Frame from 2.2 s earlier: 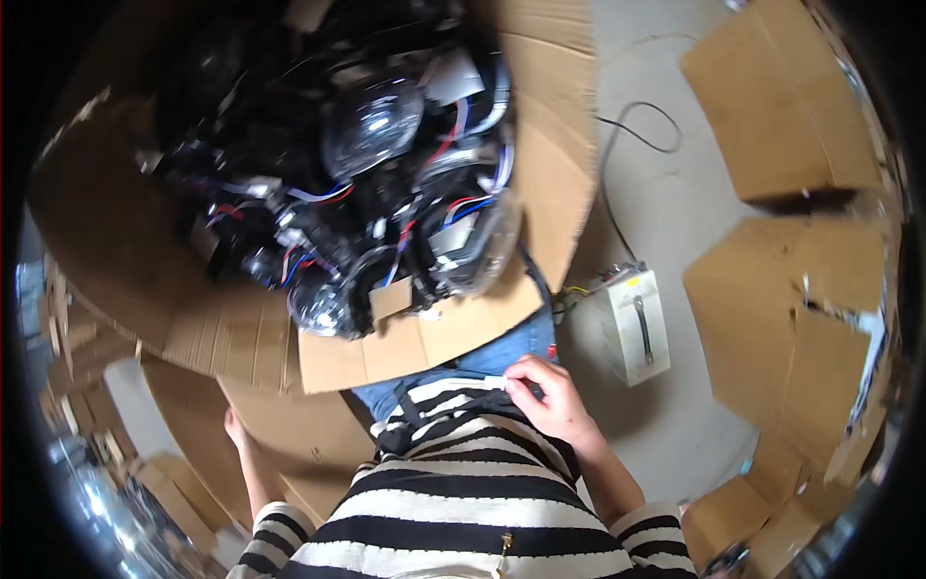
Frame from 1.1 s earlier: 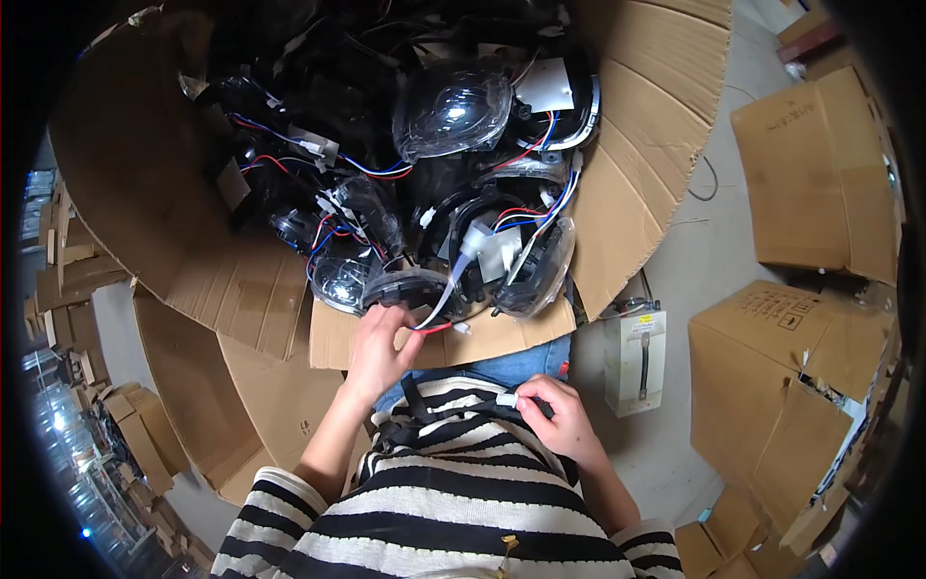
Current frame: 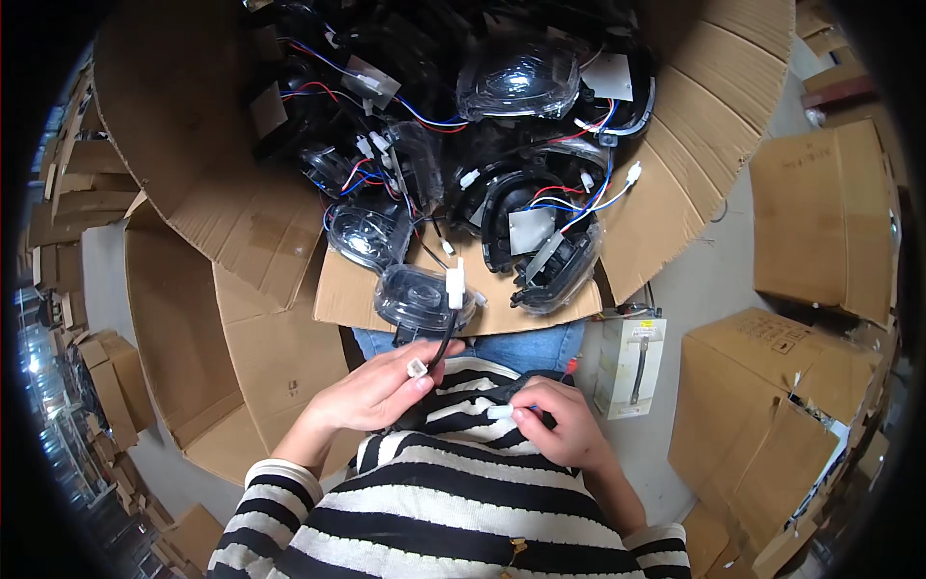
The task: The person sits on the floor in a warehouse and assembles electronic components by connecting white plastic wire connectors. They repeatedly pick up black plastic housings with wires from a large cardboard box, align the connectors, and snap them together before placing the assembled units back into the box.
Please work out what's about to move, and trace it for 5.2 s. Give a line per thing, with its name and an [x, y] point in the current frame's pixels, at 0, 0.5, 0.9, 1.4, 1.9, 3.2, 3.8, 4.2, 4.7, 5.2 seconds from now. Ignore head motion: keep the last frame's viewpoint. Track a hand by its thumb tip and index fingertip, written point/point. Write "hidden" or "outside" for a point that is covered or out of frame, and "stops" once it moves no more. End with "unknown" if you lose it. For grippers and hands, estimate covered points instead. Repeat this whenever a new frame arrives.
white test plug with wires: [502, 413] [480, 400] [480, 408] [530, 393] [480, 404] [505, 391] [511, 380] [520, 361] [511, 345] [503, 349]
black headlamp with clear lens: [421, 300] [433, 290] [435, 289] [434, 296] [424, 321] [196, 366] hidden hidden hidden hidden
black headlamp with clear lens: [560, 269] [560, 269] [560, 269] [560, 269] [560, 269] [560, 269] [560, 269] [560, 269] [544, 271] [504, 279]
left hand: [432, 380]/[455, 345] [441, 404]/[456, 382] [442, 425]/[434, 416] [428, 414]/[441, 406] [401, 407]/[413, 400] [121, 334]/[132, 340] [518, 239]/[531, 195] [568, 195]/[564, 191] [553, 195]/[546, 195] [433, 239]/[436, 229]
right hand: [516, 412]/[515, 408] [499, 399]/[498, 396] [499, 406]/[501, 405] [551, 393]/[550, 392] [499, 402]/[499, 402] [522, 390]/[522, 390] [527, 385]/[527, 382] [529, 366]/[527, 365] [522, 348]/[518, 347] [514, 351]/[512, 350]

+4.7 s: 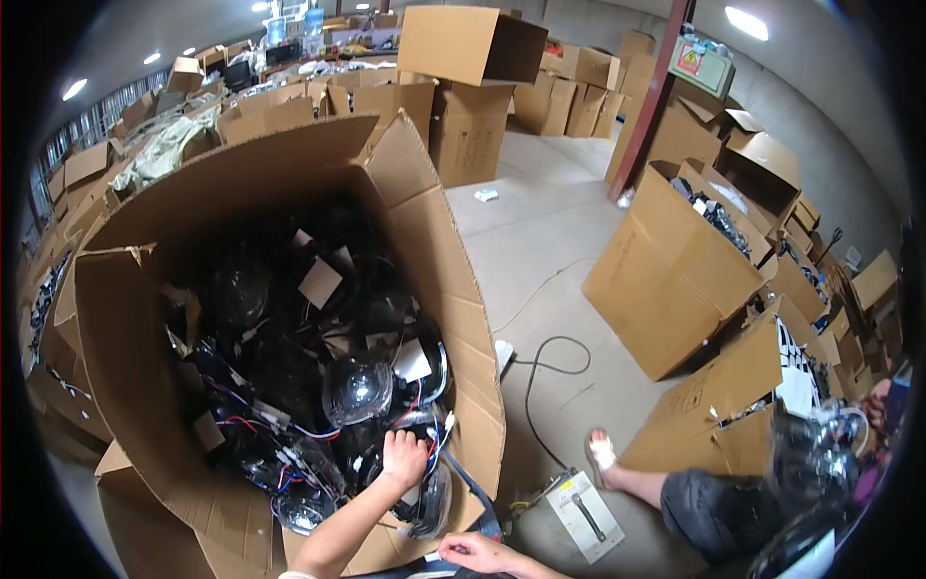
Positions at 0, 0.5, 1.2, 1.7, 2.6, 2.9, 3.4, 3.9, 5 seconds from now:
white test plug with wires: [433, 556] [427, 560] [421, 568] [432, 573] [421, 578] [420, 577] [435, 575] outside outside
black headlamp with clear lens: [430, 504] [403, 519] [371, 510] [339, 518] [371, 547] stops
left hand: [420, 450]/[416, 452] [350, 508]/[349, 501] [357, 519]/[353, 511] [339, 498]/[353, 480] outside outside outside outside outside
right hand: [441, 555]/[440, 556] [434, 558]/[435, 559] [429, 566]/[431, 564] [437, 573]/[437, 570] [432, 573]/[430, 572] [431, 573]/[428, 572] [446, 568]/[443, 567] [444, 574]/[437, 574] [439, 578]/[431, 574]

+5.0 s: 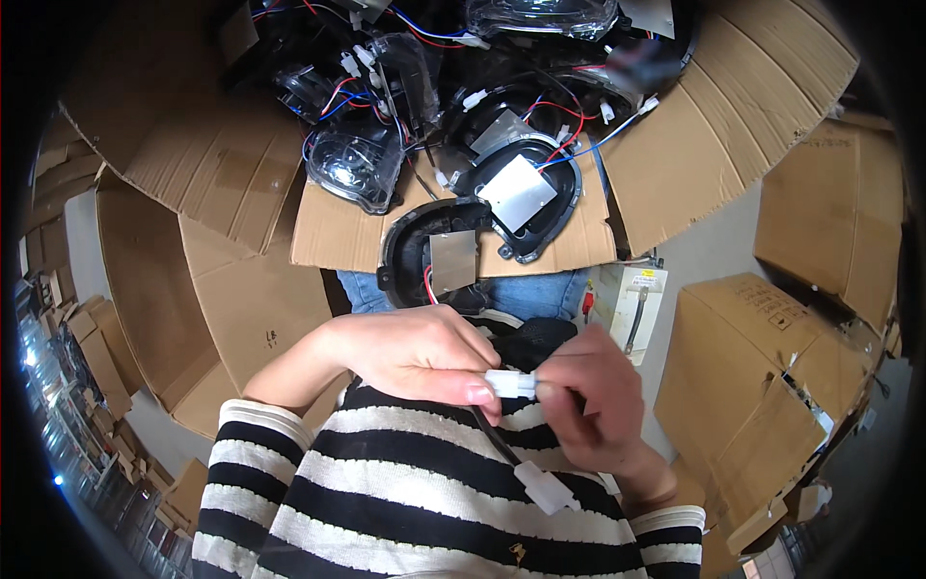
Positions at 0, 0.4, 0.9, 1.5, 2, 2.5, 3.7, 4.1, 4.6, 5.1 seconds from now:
white test plug with wires: [522, 385] [547, 388] [545, 394] [496, 352] [577, 317] [523, 357] [525, 337] [554, 327] [487, 330] [479, 317]
black headlamp with clear lens: [441, 253] [425, 248] [427, 250] [398, 263] [412, 234] [436, 237] [436, 234] [433, 231] [431, 235] [443, 237]
left hand: [486, 398]/[495, 413] [502, 372]/[503, 346] [377, 274]/[388, 240] [438, 360]/[443, 323] [456, 325]/[470, 306] [470, 349]/[478, 342] [468, 335]/[473, 327] [472, 329]/[484, 311] [443, 306]/[466, 306] [447, 289]/[446, 293]
right hand: [544, 379]/[544, 375] [559, 395]/[562, 388] [555, 398]/[557, 392] [505, 354]/[506, 353] [578, 330]/[576, 332] [542, 360]/[543, 358] [544, 342]/[547, 345] [571, 331]/[571, 337] [499, 327]/[496, 324] [487, 311]/[488, 306]

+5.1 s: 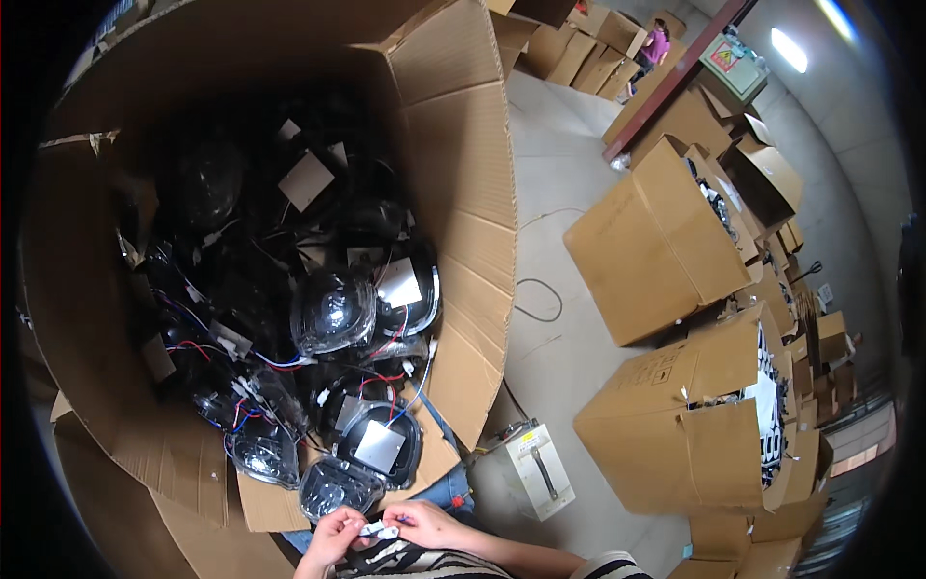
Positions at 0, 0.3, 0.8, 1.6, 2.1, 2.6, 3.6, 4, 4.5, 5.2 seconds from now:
white test plug with wires: [388, 531] [383, 530] [387, 525] [386, 526] [385, 527] [379, 546] hidden hidden hidden [539, 513]
black headlamp with clear lens: [340, 491] [318, 487] [304, 488] [304, 487] [303, 489] [333, 484] [516, 473] [522, 467] [534, 463] [514, 479]
black headlamp with clear lens: [380, 446] [380, 446] [380, 446] [380, 446] [380, 446] [380, 446] [388, 440] [393, 442] [355, 428] [338, 496]
left hand: [359, 522]/[360, 525] [360, 519]/[365, 524] [362, 515]/[369, 513] [373, 522]/[368, 502] [370, 519]/[375, 508] [297, 512]/[317, 513] [377, 433]/[362, 421] [402, 417]/[395, 411] [346, 478]/[345, 472] [360, 535]/[357, 515]
right hand: [390, 526]/[389, 523] [391, 529]/[392, 531] [395, 524]/[399, 527] [390, 525]/[393, 526] [388, 530]/[388, 528] [387, 538]/[382, 534] [540, 456]/[536, 460] [547, 463]/[543, 464] [548, 471]/[544, 475] [540, 508]/[538, 513]

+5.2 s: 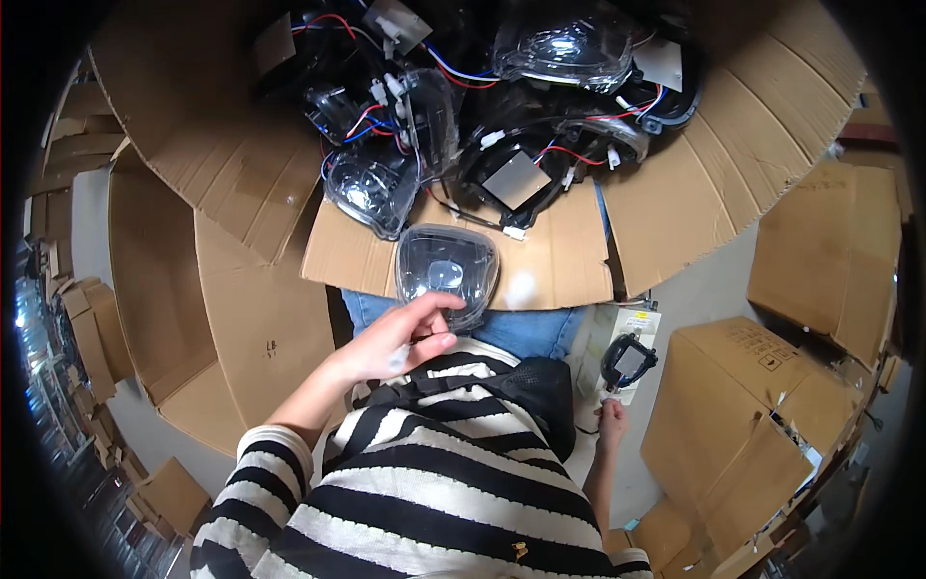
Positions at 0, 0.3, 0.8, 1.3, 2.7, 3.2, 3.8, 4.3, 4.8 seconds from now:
white test plug with wires: [605, 404] [588, 397] [497, 381] [512, 366] [536, 373] [534, 383] [536, 383] [535, 373] [582, 366]
black headlamp with clear lens: [447, 274] [454, 269] [460, 260] [457, 257] [460, 258] [459, 259] [464, 252] [461, 256] [201, 355]
left hand: [448, 336]/[458, 309] [474, 353]/[490, 333] [502, 339]/[500, 324] [498, 330]/[498, 310] [464, 348]/[476, 337] [465, 352]/[480, 338] [464, 339]/[477, 326] [468, 350]/[485, 340] [52, 341]/[50, 322]
right hand: [610, 400]/[604, 403] [593, 396]/[592, 396] [510, 391]/[515, 391] [523, 374]/[529, 378] [548, 377]/[544, 391] [550, 383]/[544, 400] [548, 386]/[538, 401] [549, 379]/[538, 393] [593, 369]/[581, 382]

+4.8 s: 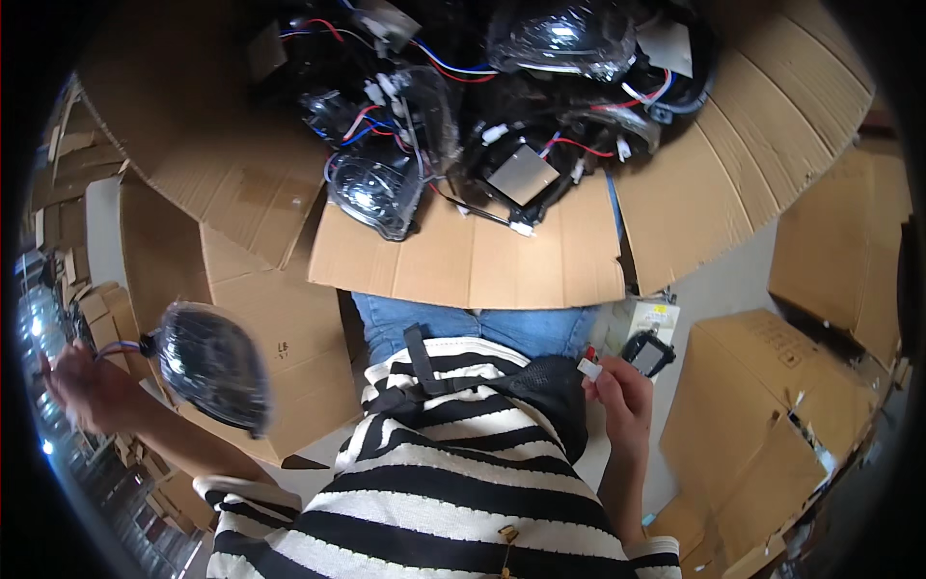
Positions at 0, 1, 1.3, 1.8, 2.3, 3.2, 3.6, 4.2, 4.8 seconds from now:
white test plug with wires: [589, 369] [560, 353] [549, 342] [541, 345] [541, 338] [507, 375] [508, 350] [483, 355] [552, 357]
black headlamp with clear lens: [375, 191] [381, 190] [389, 193] [398, 195] [413, 221] [430, 221] [434, 219] [439, 237] [440, 231]
left hand: [66, 362]/[63, 344] [373, 212]/[356, 191] [377, 229]/[376, 209] [353, 207]/[349, 177] [361, 298]/[368, 275] [445, 347]/[477, 321] [457, 327]/[456, 342] [454, 357]/[445, 372] [493, 370]/[511, 353]
right hand: [600, 372]/[588, 385] [569, 356]/[563, 368] [558, 346]/[552, 356] [553, 348]/[546, 355] [553, 341]/[546, 352] [515, 372]/[517, 373] [523, 352]/[522, 357] [499, 356]/[501, 356] [567, 361]/[566, 368]

